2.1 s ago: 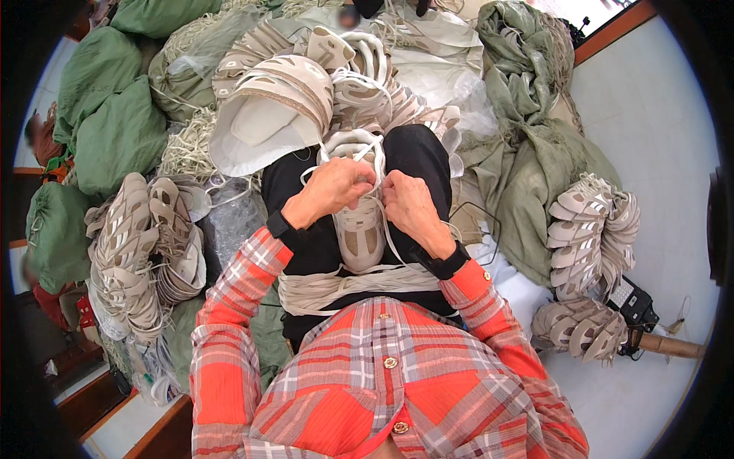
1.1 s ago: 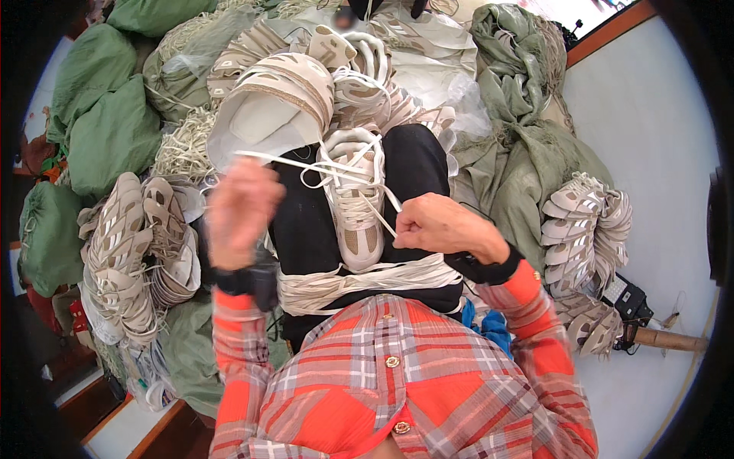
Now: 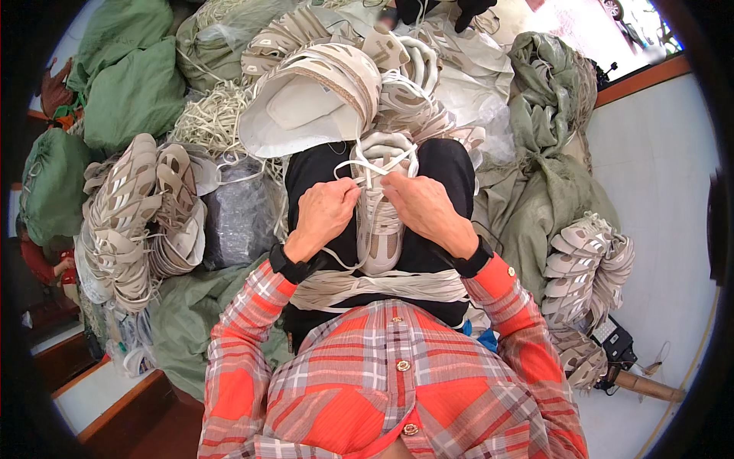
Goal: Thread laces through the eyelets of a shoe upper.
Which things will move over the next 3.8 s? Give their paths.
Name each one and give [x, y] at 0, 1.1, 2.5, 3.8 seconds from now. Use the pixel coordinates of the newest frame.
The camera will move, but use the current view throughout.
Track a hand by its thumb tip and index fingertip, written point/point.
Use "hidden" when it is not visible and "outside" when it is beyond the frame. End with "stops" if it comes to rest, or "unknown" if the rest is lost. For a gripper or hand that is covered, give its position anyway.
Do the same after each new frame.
cream shoelace: [373, 172] [364, 184] [492, 206] [398, 189]
left hand: [358, 191]/[352, 193] [333, 201]/[336, 218] [428, 233]/[432, 229] [398, 177]/[399, 172]
right hand: [390, 192]/[390, 183] [422, 153]/[423, 145] [588, 177]/[582, 171] [414, 186]/[412, 180]

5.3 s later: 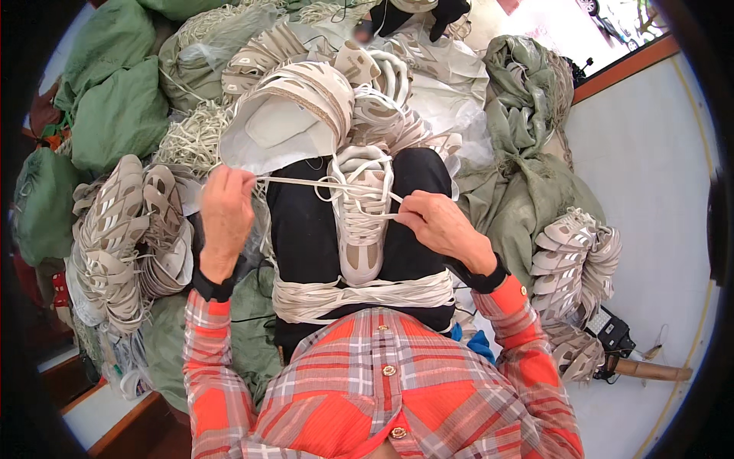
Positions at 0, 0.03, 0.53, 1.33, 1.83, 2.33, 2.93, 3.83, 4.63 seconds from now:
beige shoe upper: [361, 216] [361, 216] [359, 215] [361, 197] [364, 215] [357, 215] [298, 180] [284, 154] [271, 153]
cream shoelace: [350, 189] [348, 189] [361, 206] [354, 210] [363, 212] [333, 208] hidden hidden hidden
stack of nested beige shoe uppers: [292, 109] [292, 109] [292, 109] [292, 109] [295, 113] [300, 111] [300, 99] [309, 93] [300, 94]
left hand: [247, 180]/[243, 180] [254, 183]/[250, 182] [367, 163]/[356, 163] [358, 244]/[369, 228] [327, 149]/[328, 134] [264, 144]/[255, 119] [255, 132]/[256, 119] [269, 98]/[265, 92] [328, 196]/[318, 174]
right hand: [400, 219]/[405, 218] [400, 220]/[404, 218] [371, 230]/[374, 222] [380, 220]/[365, 207] [371, 177]/[365, 162] [380, 189]/[369, 180] [295, 186]/[287, 173] [364, 160]/[358, 148] [358, 181]/[360, 169]

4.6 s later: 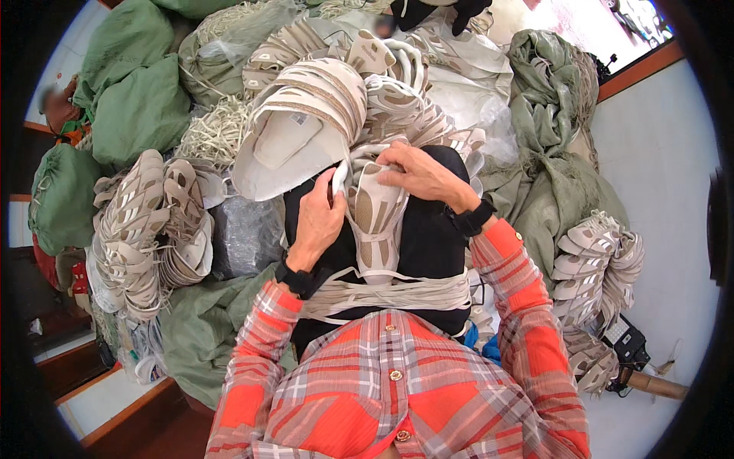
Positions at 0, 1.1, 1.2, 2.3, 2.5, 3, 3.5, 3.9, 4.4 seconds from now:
cream shoelace: hidden [404, 242] [402, 248] [333, 245] [360, 244] [421, 258] [384, 234] [377, 232] [374, 231]
left hand: [346, 192]/[336, 169] [391, 260]/[398, 245] [394, 271]/[402, 259] [172, 245]/[179, 260] [187, 268]/[193, 278] [317, 268]/[320, 256] [367, 232]/[364, 223] stops
right hand: [377, 178]/[380, 165] [418, 251]/[421, 259] [428, 247]/[429, 254] [476, 248]/[473, 246] [499, 225]/[500, 220] [499, 206]/[496, 191] [396, 241]/[396, 233] [391, 236]/[389, 231] [387, 231]/[386, 225]

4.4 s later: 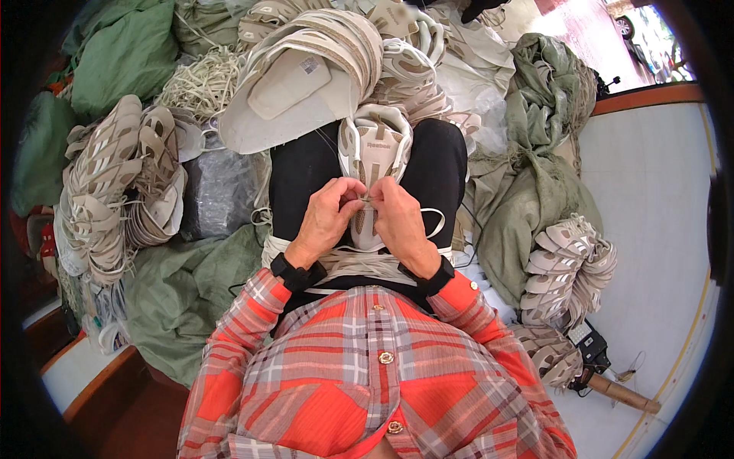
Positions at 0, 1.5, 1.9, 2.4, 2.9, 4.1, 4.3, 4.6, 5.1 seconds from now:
beige shoe upper: [372, 172] [399, 169] [399, 169] [399, 169] [399, 169] [375, 172] stops
cream shoelace: [366, 200] [375, 200] [426, 215] [381, 199] [391, 194] [479, 215] [399, 249] [378, 203] [378, 209]
left hand: [361, 203]/[361, 192] [143, 216]/[149, 199] [421, 166]/[422, 178] [293, 202]/[291, 205] [390, 199]/[393, 193] [377, 197]/[376, 193] [200, 120]/[213, 140] [166, 214]/[168, 227] [375, 198]/[380, 197]
right hand: [379, 201]/[379, 194] [507, 234]/[502, 227] [481, 215]/[476, 214] [530, 161]/[518, 139] [401, 192]/[396, 184] [625, 315]/[628, 277] [660, 313]/[663, 292] [585, 252]/[582, 235] [394, 215]/[395, 209]

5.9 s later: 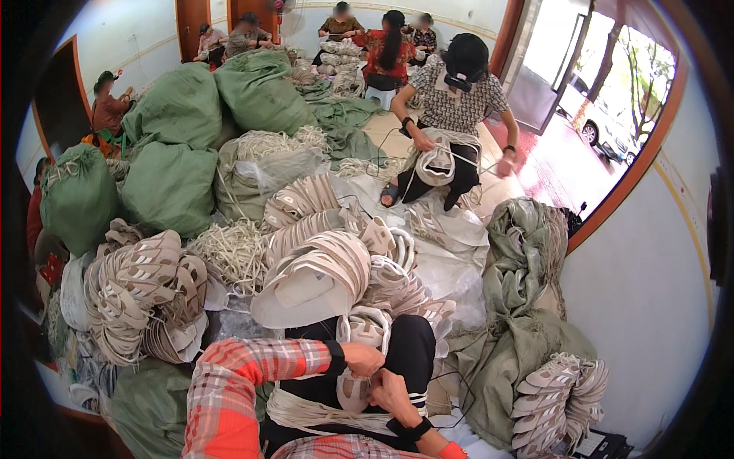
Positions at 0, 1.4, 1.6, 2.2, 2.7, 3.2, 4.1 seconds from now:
cream shoelace: [373, 379] [287, 342] [306, 313] [295, 367] [278, 375] [279, 404] [349, 366]
right hand: [374, 377]/[373, 380] [347, 356]/[351, 363] [337, 336]/[339, 347] [302, 364]/[311, 368] [405, 344]/[414, 352] [398, 433]/[392, 430] [354, 364]/[348, 365]

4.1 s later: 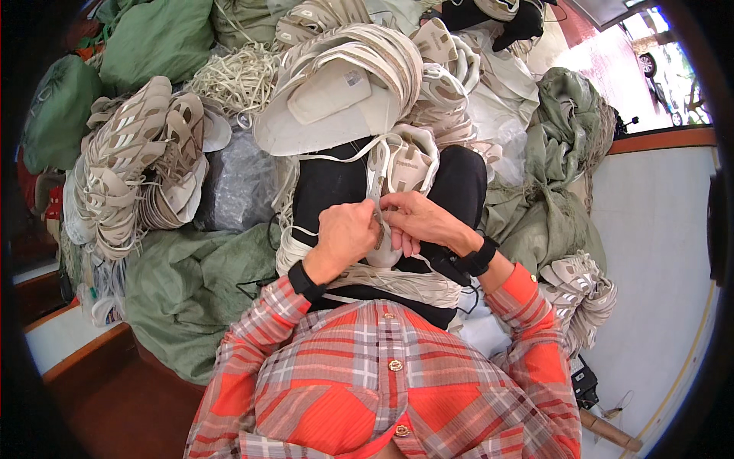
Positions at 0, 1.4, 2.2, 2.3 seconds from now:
cream shoelace: [380, 216] [397, 205] [407, 213] [407, 214]
left hand: [373, 218]/[369, 217] [375, 209]/[365, 213] [274, 211]/[273, 226] [283, 214]/[283, 225]
right hand: [388, 215]/[378, 215] [437, 163]/[436, 160] [580, 208]/[582, 201] [586, 216]/[588, 210]

